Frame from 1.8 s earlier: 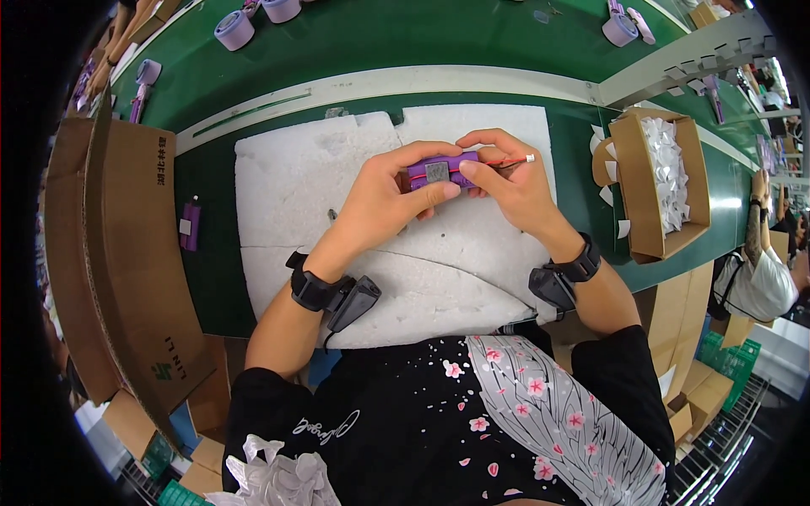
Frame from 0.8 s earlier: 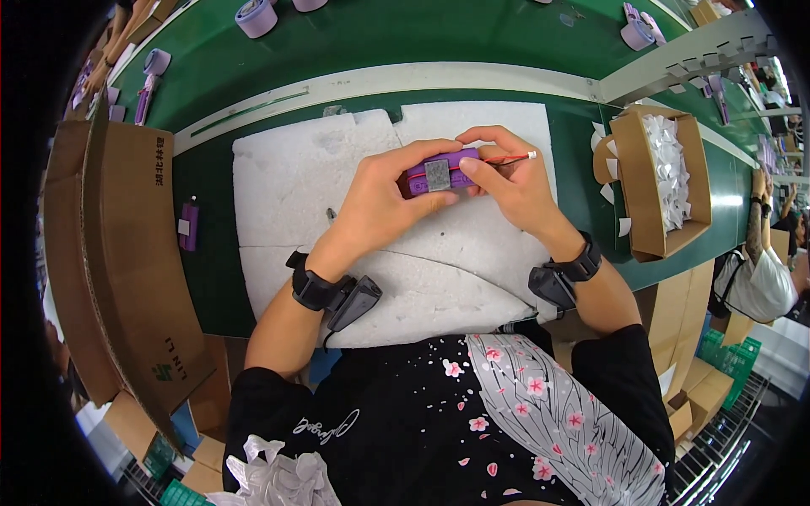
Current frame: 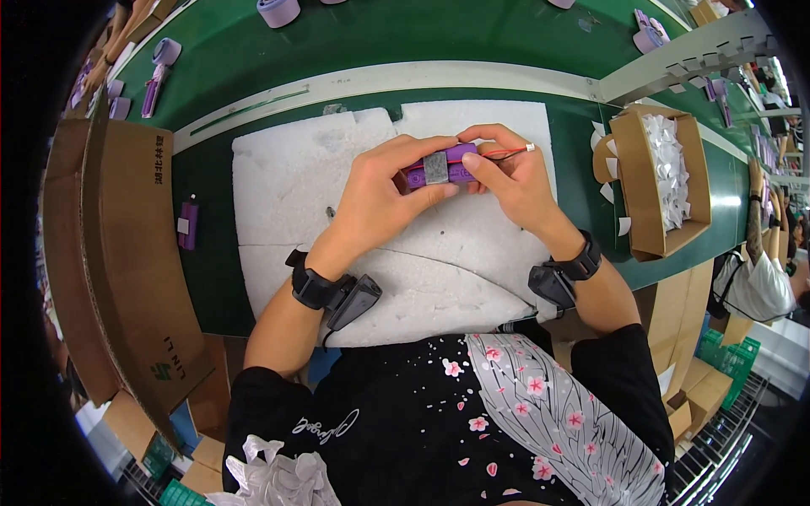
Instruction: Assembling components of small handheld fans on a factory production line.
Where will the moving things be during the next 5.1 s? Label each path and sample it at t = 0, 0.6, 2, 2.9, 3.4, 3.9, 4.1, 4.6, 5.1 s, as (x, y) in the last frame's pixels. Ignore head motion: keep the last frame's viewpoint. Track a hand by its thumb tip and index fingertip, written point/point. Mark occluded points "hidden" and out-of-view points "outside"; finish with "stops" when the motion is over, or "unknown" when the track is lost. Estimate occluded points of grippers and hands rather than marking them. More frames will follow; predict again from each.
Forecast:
purple battery pack with wires: (440, 167) (439, 165) (440, 163) (421, 139) (399, 138) (415, 147) (453, 163) (420, 135) (405, 118)
left hand: (448, 192)/(451, 145) (447, 187)/(443, 147) (437, 184)/(436, 147) (409, 141)/(413, 120) (376, 126)/(403, 126) (402, 131)/(419, 130) (448, 154)/(454, 143) (394, 114)/(400, 105) (398, 119)/(408, 105)
right hand: (466, 159)/(456, 140) (469, 156)/(457, 141) (464, 162)/(456, 141) (488, 152)/(467, 136) (483, 157)/(468, 142) (468, 166)/(460, 141) (450, 179)/(449, 140) (406, 108)/(402, 106) (415, 119)/(415, 90)

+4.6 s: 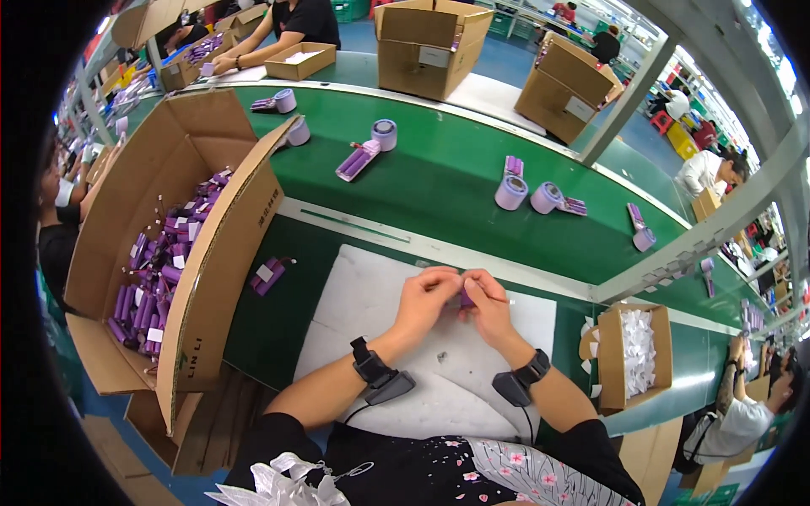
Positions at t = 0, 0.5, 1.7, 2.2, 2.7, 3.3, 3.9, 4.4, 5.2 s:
purple battery pack with wires: (464, 296) (460, 281) (455, 286) (457, 286) (460, 280) (461, 291) (461, 297) (461, 303) (455, 291)
left hand: (454, 275)/(457, 270) (457, 279)/(465, 272) (443, 271)/(454, 272) (445, 272)/(454, 274) (469, 293)/(466, 270) (476, 306)/(470, 266) (478, 311)/(476, 277) (478, 316)/(480, 283) (470, 300)/(471, 274)
right hand: (463, 274)/(458, 271) (467, 283)/(471, 263) (453, 299)/(461, 262) (451, 297)/(461, 264) (473, 278)/(475, 259) (483, 278)/(476, 264) (485, 278)/(474, 264) (484, 278)/(469, 268) (484, 276)/(468, 269)

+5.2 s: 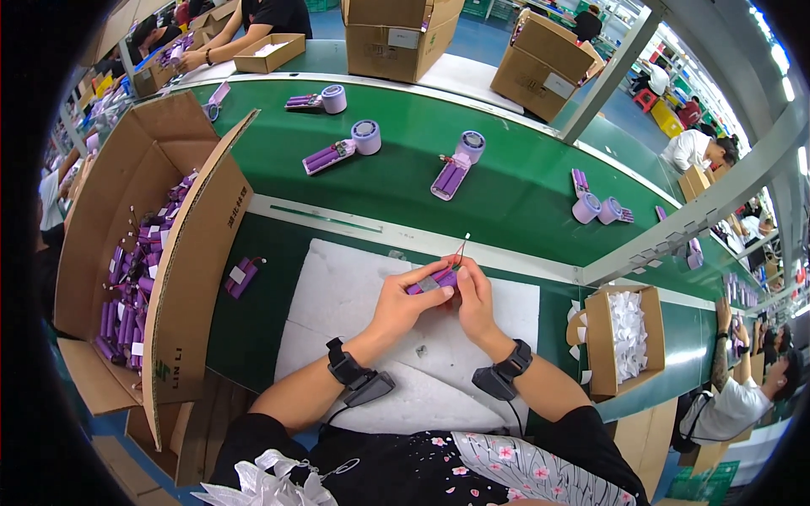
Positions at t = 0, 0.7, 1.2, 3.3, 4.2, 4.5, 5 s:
left hand: (447, 292)/(448, 264) (440, 280)/(441, 264) (447, 293)/(447, 286) (431, 263)/(445, 258) (418, 258)/(438, 260) stops
right hand: (461, 266)/(444, 260) (454, 270)/(439, 257) (453, 271)/(438, 259) (437, 283)/(446, 246) stops

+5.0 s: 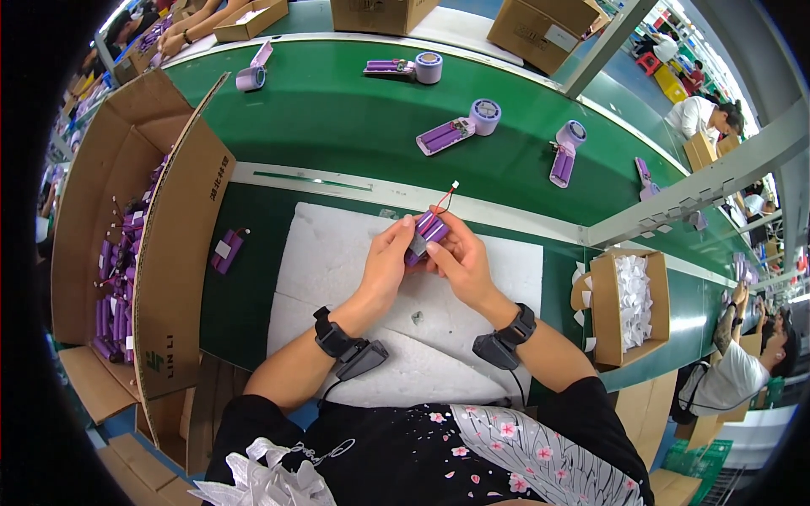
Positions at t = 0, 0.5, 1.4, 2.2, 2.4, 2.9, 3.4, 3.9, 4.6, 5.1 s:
left hand: (406, 214)/(431, 219) (412, 220)/(436, 229) (413, 221)/(437, 229) (409, 218)/(434, 228) (411, 217)/(436, 226) (414, 221)/(436, 227) stops
right hand: (431, 246)/(432, 207) (439, 237)/(435, 210) (442, 233)/(443, 221) (437, 236)/(436, 226) (439, 234)/(439, 222) (441, 233)/(440, 228) (447, 228)/(442, 227) unknown

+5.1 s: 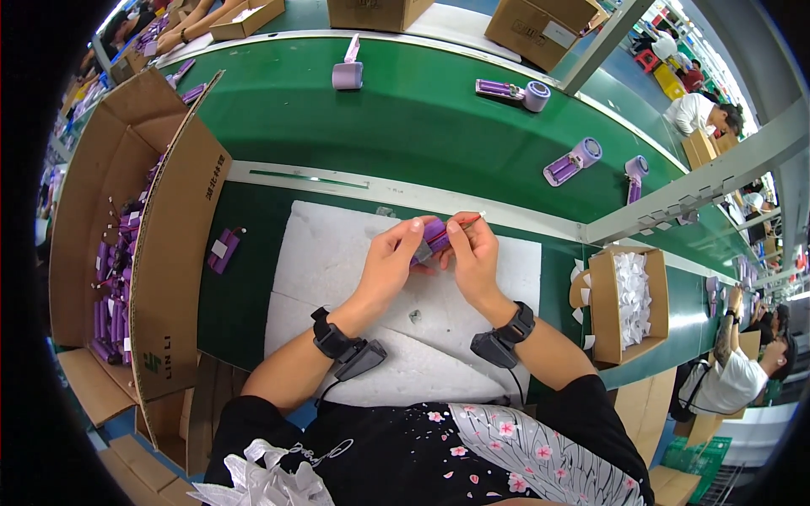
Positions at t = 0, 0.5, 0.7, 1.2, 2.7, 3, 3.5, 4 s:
purple battery pack with wires: (432, 239) (435, 239) (435, 250) (438, 256) (463, 310) (460, 288) (454, 304) (451, 301)
lilac handheld fan with open handle: (348, 67) (348, 67) (348, 67) (348, 67) (424, 270) (430, 269) (440, 270) (440, 270)
left hand: (417, 221)/(439, 226) (425, 225)/(442, 223) (425, 229)/(444, 229) (379, 168)/(385, 157) (406, 260)/(402, 228) (403, 296)/(406, 276) (407, 294)/(413, 281) (402, 295)/(414, 278)
right hand: (453, 224)/(448, 224) (462, 220)/(453, 222) (467, 217)/(454, 224) (450, 207)/(436, 221) (425, 272)/(442, 254) (431, 283)/(448, 266) (429, 297)/(431, 284) (426, 295)/(431, 283)

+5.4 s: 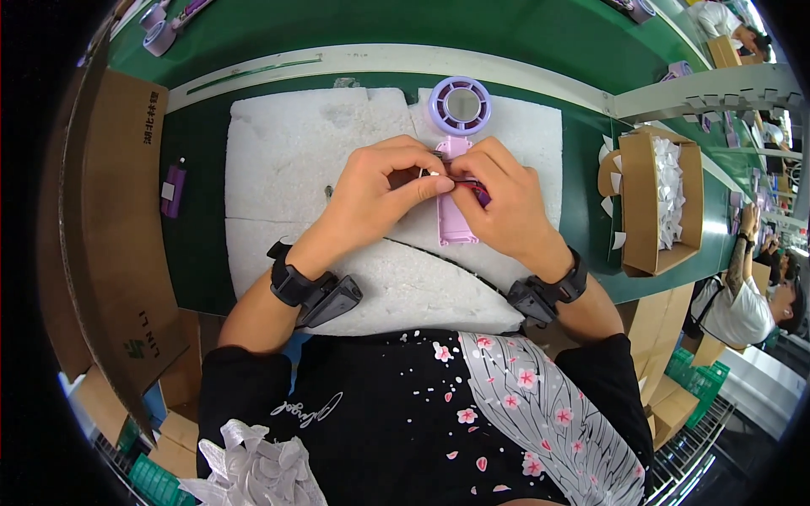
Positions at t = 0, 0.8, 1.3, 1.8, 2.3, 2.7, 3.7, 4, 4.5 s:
purple battery pack with wires: (482, 197) (498, 194) (498, 197) (498, 198) (504, 198) (502, 193) stops
small green circuit board: (432, 170) (431, 169) (434, 166) (438, 166) (447, 161) (464, 163) stops
left hand: (440, 189)/(440, 179) (440, 190)/(446, 168) (434, 189)/(443, 160) (435, 189)/(442, 155) (440, 186)/(447, 153) (441, 181)/(460, 144) (445, 178)/(459, 158) (445, 177)/(460, 148) (448, 183)/(467, 146)
right hand: (459, 187)/(458, 173) (462, 186)/(456, 175) (461, 190)/(457, 178) (465, 189)/(463, 179) (469, 186)/(469, 178) (469, 179)/(474, 154) (471, 177)/(475, 147) (472, 172)/(475, 149) (478, 172)/(482, 156)

